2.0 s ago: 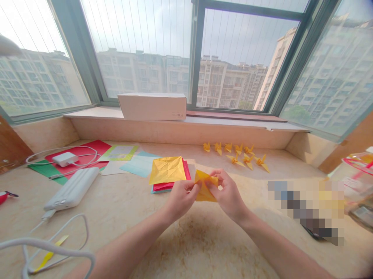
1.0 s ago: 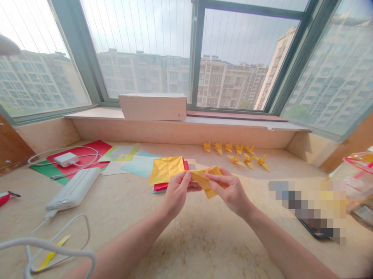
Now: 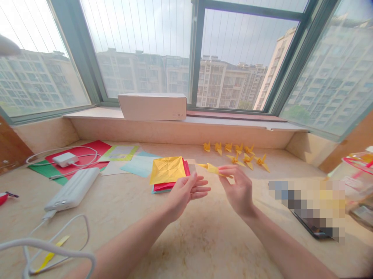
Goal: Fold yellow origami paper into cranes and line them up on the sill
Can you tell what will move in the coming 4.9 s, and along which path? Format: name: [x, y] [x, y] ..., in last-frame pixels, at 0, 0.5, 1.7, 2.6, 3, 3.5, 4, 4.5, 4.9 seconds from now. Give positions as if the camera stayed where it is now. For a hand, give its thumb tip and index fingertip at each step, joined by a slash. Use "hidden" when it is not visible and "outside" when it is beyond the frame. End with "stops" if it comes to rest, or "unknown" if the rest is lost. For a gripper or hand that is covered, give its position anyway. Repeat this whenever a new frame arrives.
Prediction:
partly folded yellow origami paper: [212, 169] [195, 177] [201, 172] [208, 171] [208, 171] [205, 175] [208, 187] stops
left hand: [197, 171]/[204, 179] [194, 171]/[197, 172] [203, 181]/[205, 172] [205, 181]/[204, 195] [206, 182]/[205, 195] [200, 181]/[200, 190] [203, 187]/[204, 196] [204, 182]/[206, 195] [201, 184]/[202, 195]
right hand: [221, 174]/[220, 174] [209, 193]/[199, 185] [209, 178]/[208, 179] [214, 174]/[219, 173] [214, 174]/[223, 173] [212, 175]/[219, 166] [211, 181]/[207, 184] [214, 181]/[210, 186] [207, 184]/[204, 181]

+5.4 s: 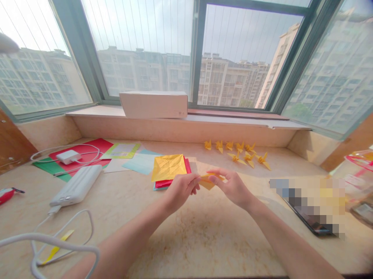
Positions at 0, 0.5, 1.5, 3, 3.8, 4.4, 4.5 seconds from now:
partly folded yellow origami paper: [207, 182] [210, 179] [204, 168] [202, 172] [207, 169] [203, 169] [204, 168]
left hand: [200, 178]/[200, 191] [202, 176]/[201, 188] [200, 171]/[201, 184] [201, 173]/[206, 174] [202, 175]/[210, 175] [206, 178]/[210, 171] [207, 178]/[211, 171]
right hand: [210, 178]/[206, 176] [213, 173]/[210, 176] [210, 175]/[217, 157] [210, 179]/[207, 180] [209, 183]/[205, 182] [208, 177]/[203, 178] [209, 177]/[204, 177]

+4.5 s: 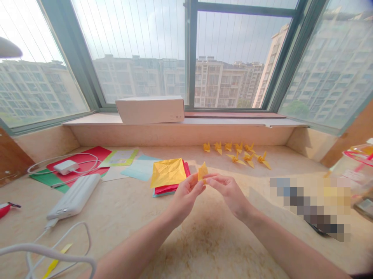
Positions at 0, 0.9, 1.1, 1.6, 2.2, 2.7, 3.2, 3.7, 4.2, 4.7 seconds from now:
partly folded yellow origami paper: [202, 172] [202, 178] [202, 178] [206, 181] [207, 186] [206, 187] [208, 187] [209, 187] [209, 189] [209, 196]
left hand: [206, 182]/[210, 174] [205, 183]/[206, 179] [204, 183]/[207, 180] [205, 184]/[207, 173] [208, 188]/[208, 174] [198, 178]/[207, 173] [201, 181]/[206, 171] [207, 184]/[208, 171] [209, 186]/[213, 185] [209, 187]/[208, 193]
right hand: [208, 180]/[203, 181] [212, 181]/[209, 178] [212, 182]/[211, 177] [214, 178]/[213, 176] [212, 179]/[211, 177] [209, 182]/[208, 179] [211, 181]/[211, 181] [213, 185]/[212, 179] [213, 176]/[209, 176] [210, 180]/[207, 179]

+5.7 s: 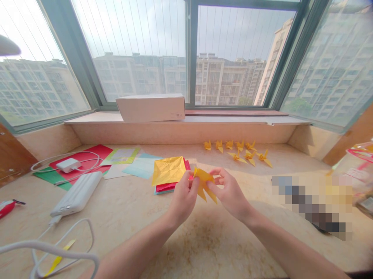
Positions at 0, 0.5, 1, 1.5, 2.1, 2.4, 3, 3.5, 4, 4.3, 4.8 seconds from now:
partly folded yellow origami paper: [203, 183] [203, 181] [203, 183] [204, 186] [207, 180] [205, 179] [205, 182] [205, 183] [197, 172] [194, 171] [202, 181]
left hand: [200, 177]/[200, 180] [202, 176]/[206, 179] [204, 179]/[204, 180] [205, 182]/[200, 181] [196, 175]/[203, 172] [191, 171]/[198, 168] [197, 175]/[200, 174] [195, 170]/[198, 171] [208, 182]/[209, 175] [198, 173]/[202, 172] [206, 180]/[207, 181]
right hand: [208, 182]/[208, 176] [209, 178]/[210, 174] [210, 180]/[209, 177] [210, 184]/[209, 184] [219, 181]/[211, 182] [213, 188]/[206, 179] [210, 181]/[207, 168] [207, 181]/[203, 179] [209, 184]/[204, 178] [207, 188]/[198, 181] [209, 178]/[208, 175]

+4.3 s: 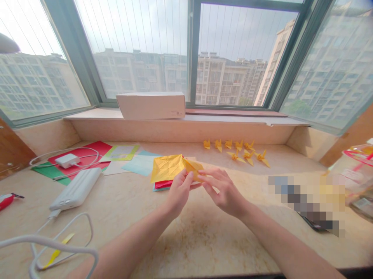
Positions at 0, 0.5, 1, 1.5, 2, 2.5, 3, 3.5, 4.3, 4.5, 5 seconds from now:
partly folded yellow origami paper: [193, 169] [200, 179] [199, 181] [198, 180] [198, 180] [198, 179] [196, 174] [197, 170] [195, 173] [195, 172] [198, 174]
left hand: [196, 171]/[200, 170] [204, 177]/[206, 178] [206, 180]/[210, 181] [200, 175]/[209, 177] [201, 174]/[207, 176] [202, 175]/[206, 174] [199, 174]/[202, 171] [205, 178]/[208, 170] [204, 177]/[207, 172] [205, 178]/[209, 173] [208, 180]/[211, 175]
right hand: [206, 185]/[197, 178] [207, 176]/[206, 173] [209, 179]/[205, 180] [211, 184]/[200, 181] [210, 176]/[209, 169] [208, 179]/[206, 174] [204, 185]/[200, 183] [208, 179]/[205, 178] [209, 180]/[205, 174] [207, 181]/[202, 175] [206, 177]/[206, 172]

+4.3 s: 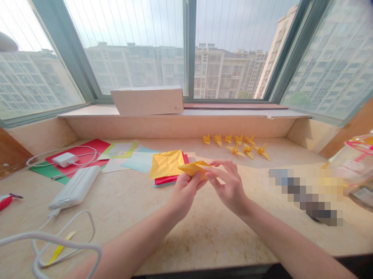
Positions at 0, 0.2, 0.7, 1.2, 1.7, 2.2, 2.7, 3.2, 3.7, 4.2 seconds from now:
partly folded yellow origami paper: [195, 168] [194, 168] [197, 170] [197, 169] [194, 167] [197, 168] [201, 175] [204, 181] [205, 183] [204, 171]
left hand: [203, 172]/[207, 167] [205, 174]/[208, 168] [207, 175]/[210, 170] [206, 175]/[209, 171] [202, 175]/[204, 170] [204, 176]/[206, 168] [200, 174]/[197, 160] [201, 177]/[202, 180] [203, 180]/[204, 182] [205, 173]/[201, 171]
right hand: [209, 175]/[204, 169] [207, 176]/[201, 170] [205, 172]/[206, 167] [205, 175]/[204, 175] [204, 180]/[199, 177] [207, 178]/[201, 174] [210, 172]/[204, 172] [211, 174]/[203, 174] [210, 174]/[208, 177] [206, 171]/[207, 165]

